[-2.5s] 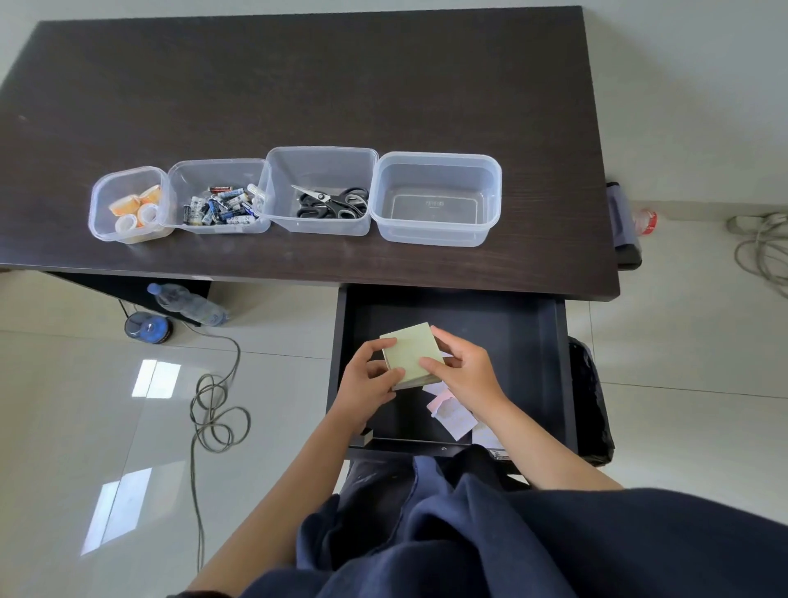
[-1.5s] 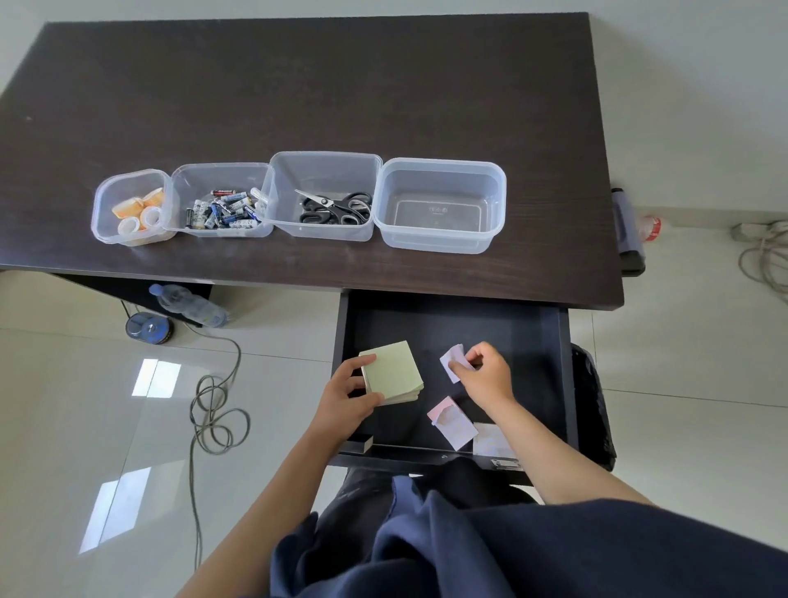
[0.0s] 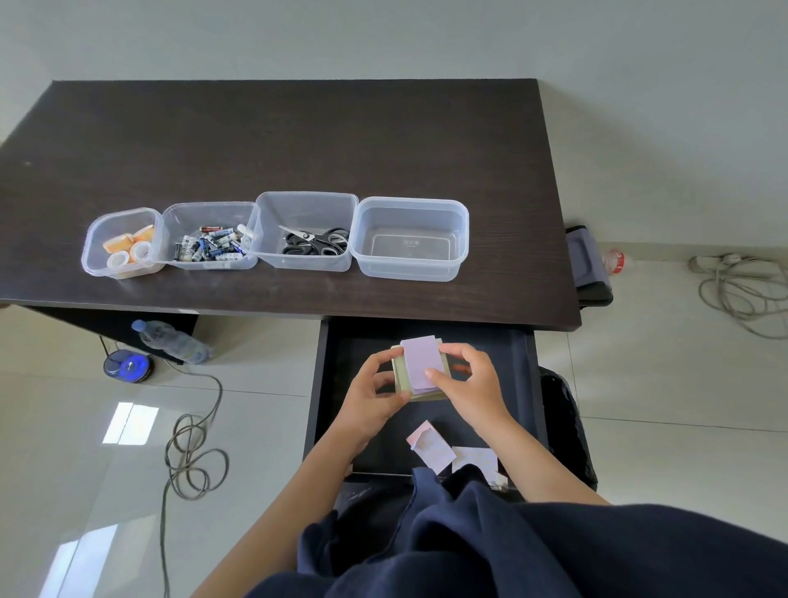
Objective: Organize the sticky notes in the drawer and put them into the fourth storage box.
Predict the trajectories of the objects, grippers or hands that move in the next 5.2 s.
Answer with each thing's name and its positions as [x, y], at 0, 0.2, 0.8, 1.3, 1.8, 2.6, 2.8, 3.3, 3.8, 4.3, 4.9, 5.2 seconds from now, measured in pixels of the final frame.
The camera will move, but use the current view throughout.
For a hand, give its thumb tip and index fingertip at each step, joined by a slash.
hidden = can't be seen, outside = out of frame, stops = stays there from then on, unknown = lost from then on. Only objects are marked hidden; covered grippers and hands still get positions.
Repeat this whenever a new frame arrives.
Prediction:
yellow-green sticky note stack: [420, 375] [418, 371] [426, 368] [433, 371] [430, 369] [433, 362] [427, 365] [410, 393] [411, 405] [419, 400] [428, 403] [429, 399]
lilac sticky note pad: [422, 363] [420, 360] [410, 367] [413, 372] [412, 369] [412, 360] [405, 363] [388, 387] [391, 397] [398, 393] [404, 385] [403, 381]
lilac sticky note pad: [475, 464] [475, 464] [475, 464] [475, 464] [475, 464] [475, 464] [475, 464] [475, 464] [474, 456] [446, 367] [427, 375] [425, 372]
left hand: [412, 396]/[405, 354] [413, 390]/[400, 340] [410, 379]/[402, 349] [408, 382]/[385, 335] [401, 376]/[384, 333] [406, 374]/[393, 329] [405, 384]/[398, 348] [388, 403]/[380, 367] [392, 412]/[386, 378] [398, 409]/[389, 372] [417, 411]/[413, 357] [417, 404]/[410, 351]
right hand: [427, 368]/[439, 347] [423, 366]/[434, 347] [415, 374]/[424, 355] [419, 382]/[445, 339] [413, 381]/[446, 337] [417, 373]/[445, 329] [416, 374]/[435, 333] [476, 464]/[470, 448] [479, 454]/[474, 449] [462, 376]/[459, 361] [434, 371]/[444, 353] [434, 367]/[442, 359]

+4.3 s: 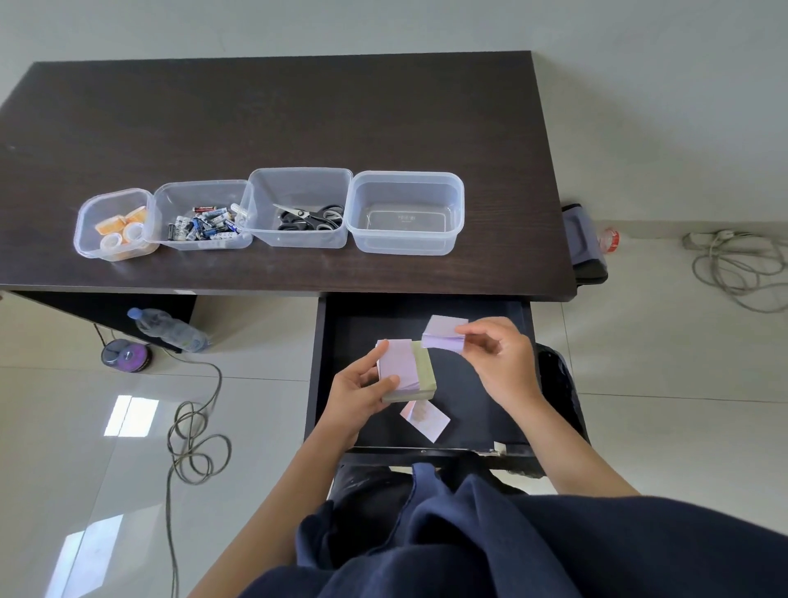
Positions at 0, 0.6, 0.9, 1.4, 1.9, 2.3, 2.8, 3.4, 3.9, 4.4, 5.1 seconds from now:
yellow-green sticky note stack: [419, 371] [428, 372] [428, 370] [432, 339] [404, 369] [384, 381] [387, 385] [411, 383] [412, 380] [418, 374] [421, 322]
lilac sticky note pad: [445, 333] [426, 341] [425, 337] [415, 336] [384, 352] [365, 363] [369, 366] [392, 362] [380, 356] hidden hidden
pink sticky note pad: [426, 419] [426, 419] [426, 419] [426, 419] [426, 419] [419, 410] [422, 409] [405, 333] [406, 345] [408, 343] [395, 303]
left hand: [398, 379]/[388, 345] [417, 379]/[411, 328] [417, 373]/[409, 322] [414, 356]/[405, 319] [379, 369]/[371, 338] [361, 379]/[352, 349] [363, 381]/[355, 353] [386, 375]/[381, 348] [393, 365]/[387, 332] [396, 363]/[391, 325] [387, 325]/[381, 282]
right hand: [461, 346]/[457, 330] [433, 342]/[442, 324] [432, 338]/[440, 330] [424, 340]/[432, 342] [430, 368]/[431, 371] [410, 415]/[419, 387] [410, 391]/[415, 397] [414, 354]/[413, 338] [418, 348]/[421, 343] [415, 346]/[422, 337] [396, 307]/[402, 271]

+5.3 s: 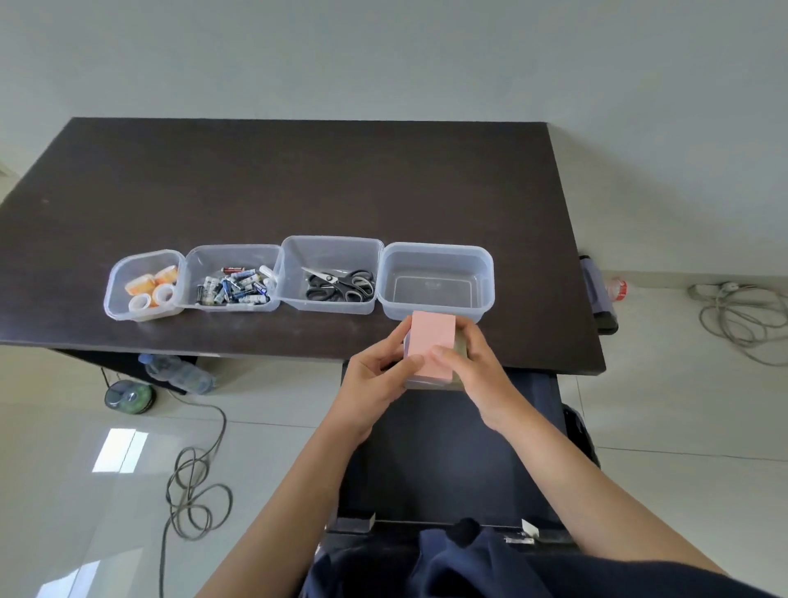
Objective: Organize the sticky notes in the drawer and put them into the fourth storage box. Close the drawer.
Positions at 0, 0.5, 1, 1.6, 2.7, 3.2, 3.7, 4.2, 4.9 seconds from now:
yellow-green sticky note stack: [453, 360] [442, 277] [424, 294] [425, 294] [420, 294] [415, 288] stops
pink sticky note pad: [431, 344] [415, 250] [399, 264] [396, 271] stops
black desk drawer: [452, 444] [452, 444] [452, 444] [452, 444] [452, 444] [452, 444] [453, 423] [456, 424] [449, 375]
left hand: [418, 359]/[419, 319] [382, 273]/[381, 260] [388, 288]/[390, 265] [387, 287]/[389, 261] [384, 282]/[385, 255] [362, 403]/[355, 374] [346, 570]/[334, 531] [333, 545]/[337, 525] [342, 416]/[335, 386]
right hand: [429, 344]/[436, 318] [422, 251]/[433, 235] [400, 275]/[410, 261] [399, 281]/[433, 265] [408, 264]/[427, 257] [433, 392]/[439, 373] [439, 574]/[482, 561] [433, 550]/[495, 547] [430, 415]/[489, 415]

